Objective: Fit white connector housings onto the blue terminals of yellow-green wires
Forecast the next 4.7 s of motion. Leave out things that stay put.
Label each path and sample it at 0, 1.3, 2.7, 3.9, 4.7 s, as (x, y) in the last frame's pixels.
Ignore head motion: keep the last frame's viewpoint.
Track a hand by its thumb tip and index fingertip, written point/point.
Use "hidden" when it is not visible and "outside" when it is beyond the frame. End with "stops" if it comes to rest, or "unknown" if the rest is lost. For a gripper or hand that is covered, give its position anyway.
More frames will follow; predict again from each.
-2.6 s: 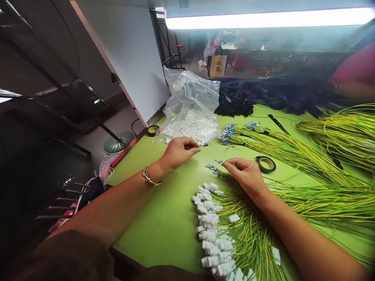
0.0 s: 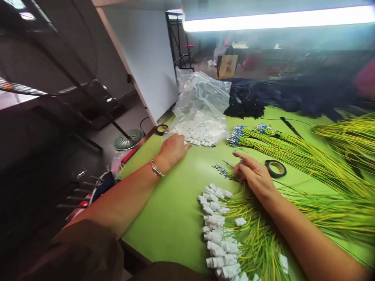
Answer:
white connector housing: (186, 142) (223, 172) (226, 178) hidden hidden
yellow-green wire with blue terminal: (231, 166) (227, 174) (229, 180) hidden hidden
left hand: (191, 144)/(186, 143) (225, 172)/(224, 170) (229, 175)/(225, 176) (239, 221)/(250, 212) (241, 227)/(249, 218)
right hand: (239, 165)/(233, 155) (228, 176)/(226, 177) (230, 177)/(229, 182) (246, 187)/(243, 182) (243, 182)/(237, 184)

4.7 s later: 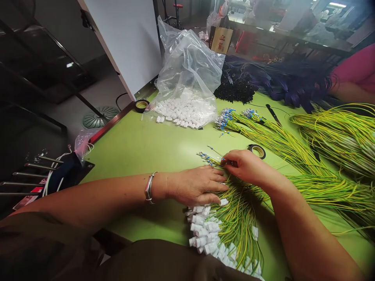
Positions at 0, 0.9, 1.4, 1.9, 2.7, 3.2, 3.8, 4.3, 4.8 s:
small bunch of yellow-green wires with blue terminals: (211, 162) (213, 160) (214, 160) (214, 160) (219, 156) (210, 161) (210, 162) (215, 163) (223, 166)
right hand: (226, 165)/(221, 167) (230, 165)/(227, 167) (238, 168)/(232, 168) (239, 166)/(242, 168) (244, 157)/(248, 162) (219, 166)/(219, 169) (220, 163)/(224, 169) (220, 165)/(223, 171) (226, 161)/(223, 162)

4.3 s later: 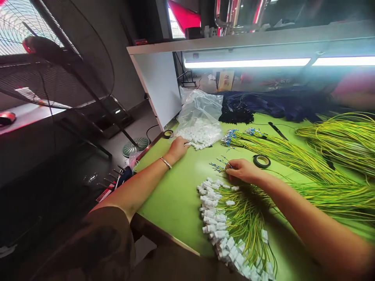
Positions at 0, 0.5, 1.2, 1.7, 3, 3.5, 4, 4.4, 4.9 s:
white connector housing: hidden (200, 152) (223, 159) (225, 169) (230, 174) (231, 189) hidden hidden hidden
white connector housing: hidden hidden hidden hidden hidden hidden (213, 160) (216, 161) (227, 171)
yellow-green wire with blue terminal: hidden (229, 165) (232, 165) (229, 172) (233, 176) (235, 191) hidden hidden hidden
yellow-green wire with blue terminal: hidden hidden hidden hidden hidden (226, 164) (228, 167) (230, 167) (231, 172)
left hand: (190, 145)/(190, 144) (201, 154)/(201, 153) (224, 158)/(222, 155) (227, 167)/(225, 166) (233, 174)/(229, 172) (227, 187)/(230, 188) (214, 161)/(218, 162) (220, 159)/(217, 159) (228, 172)/(227, 166)
right hand: (227, 171)/(230, 177) (231, 167)/(230, 169) (234, 167)/(235, 172) (232, 174)/(232, 178) (232, 177)/(233, 182) (232, 167)/(228, 169) (232, 173)/(229, 172) (234, 170)/(234, 174) (234, 175)/(234, 180)

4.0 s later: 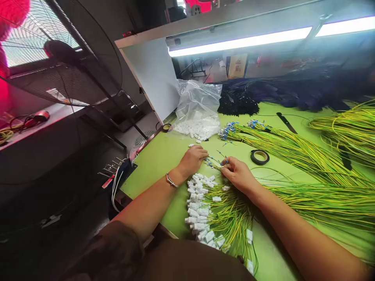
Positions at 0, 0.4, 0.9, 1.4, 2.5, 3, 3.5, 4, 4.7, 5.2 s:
white connector housing: (205, 155) (205, 156) (215, 167) stops
left hand: (207, 156)/(210, 157) (209, 155)/(207, 154) (215, 168)/(216, 162) (218, 169)/(218, 165) (216, 169)/(216, 166) (218, 169)/(217, 166) (215, 167)/(215, 164) (217, 170)/(215, 169) stops
right hand: (222, 169)/(219, 167) (222, 166)/(223, 170) (222, 171)/(223, 176) (223, 171)/(223, 176) (220, 169)/(222, 174) (220, 169)/(223, 175) (220, 167)/(226, 173) (221, 166)/(226, 172) (220, 168)/(221, 173) (219, 170)/(222, 174)

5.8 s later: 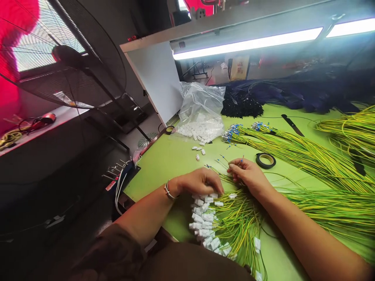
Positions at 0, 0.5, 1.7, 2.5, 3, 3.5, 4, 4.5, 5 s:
small bunch of yellow-green wires with blue terminals: (213, 170) (213, 170) (213, 170) (213, 170) (213, 170) (213, 170) (214, 173) (217, 171) (236, 157)
white connector housing: (198, 158) (196, 155) (219, 173) (221, 172) (219, 187) (217, 199) hidden hidden hidden
left hand: (219, 191)/(223, 193) (200, 158)/(200, 154) (220, 174)/(219, 170) (223, 173)/(221, 170) unknown
right hand: (227, 166)/(229, 167) (228, 164)/(225, 164) (222, 176)/(227, 183) (220, 176)/(226, 180) (222, 176)/(224, 176) (224, 170)/(224, 173) (221, 177)/(220, 168) (221, 177)/(221, 173) (230, 159)/(231, 163)

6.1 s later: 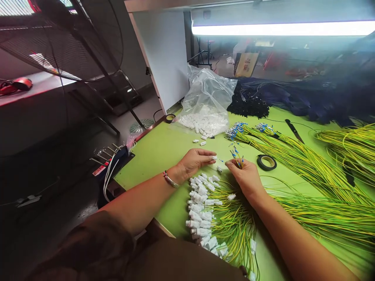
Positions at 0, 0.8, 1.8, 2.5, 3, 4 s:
small bunch of yellow-green wires with blue terminals: (238, 159) (233, 162) (229, 166) (233, 158) (230, 160) (225, 166)
white connector housing: (214, 158) (217, 162) (219, 164) (215, 187) hidden hidden
white connector housing: (203, 143) (203, 143) (203, 143) (203, 143) (204, 144) (219, 165)
yellow-green wire with blue terminal: (224, 162) (223, 165) (223, 167) (222, 189) hidden hidden
left hand: (216, 159)/(216, 155) (220, 163)/(217, 159) (220, 165)/(218, 161) (214, 180)/(218, 180) (201, 149)/(205, 148) (221, 166)/(219, 162)
right hand: (226, 162)/(228, 168) (223, 165)/(225, 171) (222, 168)/(224, 174) (228, 161)/(225, 164) (226, 165)/(228, 166) (224, 172)/(228, 176)

